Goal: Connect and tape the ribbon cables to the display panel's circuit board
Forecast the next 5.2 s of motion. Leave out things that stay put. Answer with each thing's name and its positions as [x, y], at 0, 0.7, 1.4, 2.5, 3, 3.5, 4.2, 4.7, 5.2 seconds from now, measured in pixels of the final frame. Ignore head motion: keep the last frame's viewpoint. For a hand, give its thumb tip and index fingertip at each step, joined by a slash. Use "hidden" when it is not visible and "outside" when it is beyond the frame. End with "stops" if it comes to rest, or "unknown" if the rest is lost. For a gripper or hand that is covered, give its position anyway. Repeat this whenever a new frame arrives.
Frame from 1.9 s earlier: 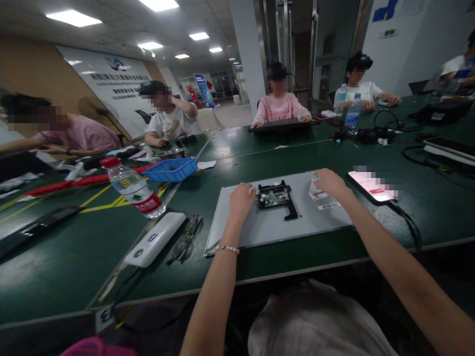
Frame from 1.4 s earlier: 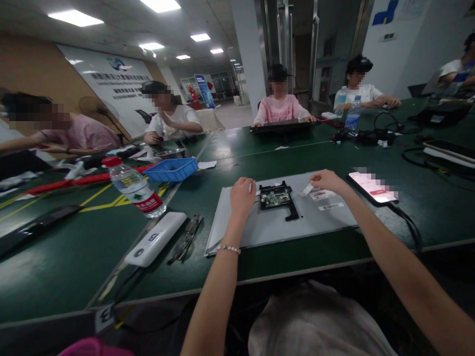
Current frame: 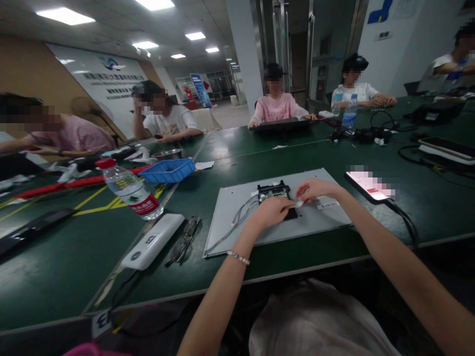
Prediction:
white flat ribbon strip: [298, 204] [297, 204] [293, 204] [303, 181] [307, 182] [310, 184] stops
left hand: [287, 209]/[299, 207] [286, 210]/[297, 207] [286, 204]/[294, 196] [256, 193]/[257, 197] [263, 193]/[260, 196] stops
right hand: [300, 201]/[297, 198] [301, 205]/[294, 204] [301, 203]/[298, 203] [304, 182]/[301, 178] [286, 183]/[282, 180] [277, 184]/[275, 186] [299, 181]/[296, 182] stops

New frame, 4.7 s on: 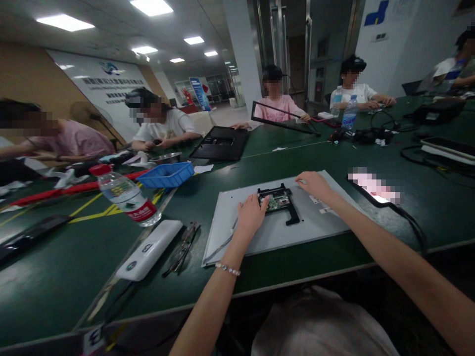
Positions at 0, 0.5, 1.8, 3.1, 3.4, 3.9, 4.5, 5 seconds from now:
right hand: [299, 182]/[296, 181] [302, 184]/[295, 183] [296, 191]/[290, 187] [295, 181]/[291, 180] [290, 182]/[287, 182] [269, 185]/[266, 186] [265, 191]/[264, 194] [265, 188]/[260, 189]

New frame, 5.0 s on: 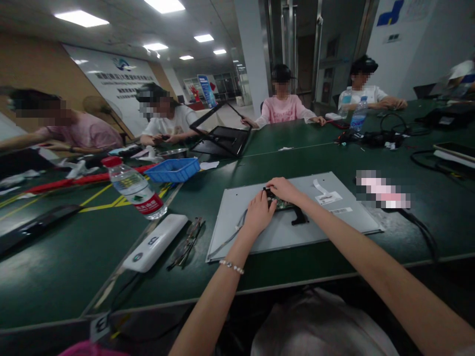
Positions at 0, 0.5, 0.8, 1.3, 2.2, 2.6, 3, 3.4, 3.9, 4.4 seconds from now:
white flat ribbon strip: [320, 187] [320, 187] [320, 187] [320, 187] [307, 188] [302, 207] [307, 207] [304, 209] [306, 208] [322, 192]
left hand: [275, 202]/[266, 192] [275, 201]/[268, 192] [275, 201]/[268, 191] [275, 200]/[266, 187] [277, 197]/[268, 180] [294, 209]/[297, 190] [305, 222]/[308, 210] [305, 224]/[306, 212] [306, 222]/[307, 202] [305, 222]/[308, 208]
right hand: [271, 187]/[266, 187] [270, 189]/[266, 190] [270, 188]/[266, 189] [277, 179]/[273, 179] [319, 183]/[316, 182] [312, 205]/[309, 204] [310, 206]/[306, 206] [308, 210]/[303, 210] [311, 204]/[308, 205] [333, 186]/[332, 184]

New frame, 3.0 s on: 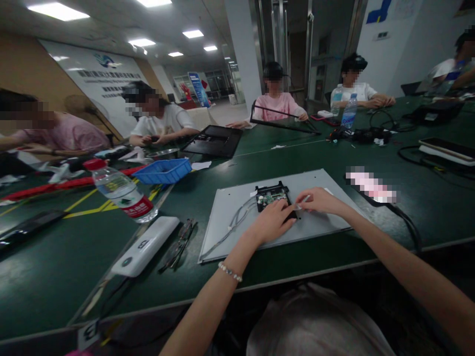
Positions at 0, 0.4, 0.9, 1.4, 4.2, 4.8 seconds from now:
white flat ribbon strip: [298, 206] [295, 207] [296, 207] [313, 190] [311, 199] [311, 199]
right hand: [301, 205]/[297, 205] [299, 209]/[294, 209] [302, 203]/[299, 203] [323, 184]/[322, 182] [300, 182]/[294, 180] [300, 181]/[295, 179]

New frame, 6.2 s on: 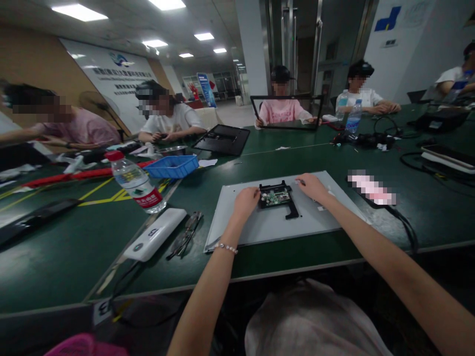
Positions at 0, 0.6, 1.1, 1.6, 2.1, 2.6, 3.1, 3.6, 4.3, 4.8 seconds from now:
gray cable bundle: [254, 207] [213, 247] [212, 247] [212, 247] [253, 202] [247, 205] stops
left hand: [258, 192]/[260, 192] [259, 191]/[259, 192] [257, 190]/[257, 196] [253, 190]/[253, 193] [251, 191]/[249, 195] [244, 185]/[242, 185] [248, 192]/[248, 192] [245, 189]/[244, 193] [250, 195]/[250, 194] [251, 190]/[252, 192]

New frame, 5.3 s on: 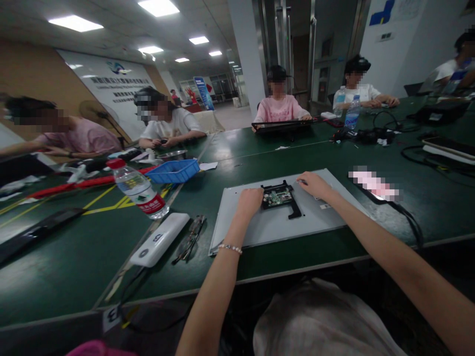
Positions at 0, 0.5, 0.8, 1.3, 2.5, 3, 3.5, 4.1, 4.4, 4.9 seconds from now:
left hand: [262, 193]/[262, 194] [261, 194]/[264, 191] [258, 194]/[264, 188] [269, 193]/[264, 180] [275, 202]/[263, 181] stops
right hand: [300, 183]/[297, 181] [301, 182]/[297, 180] [301, 181]/[296, 178] [298, 183]/[297, 181] [295, 178]/[295, 180] [281, 184]/[279, 187] [280, 184]/[277, 186] [281, 183]/[278, 184] [282, 178]/[278, 180] [324, 183]/[327, 180]

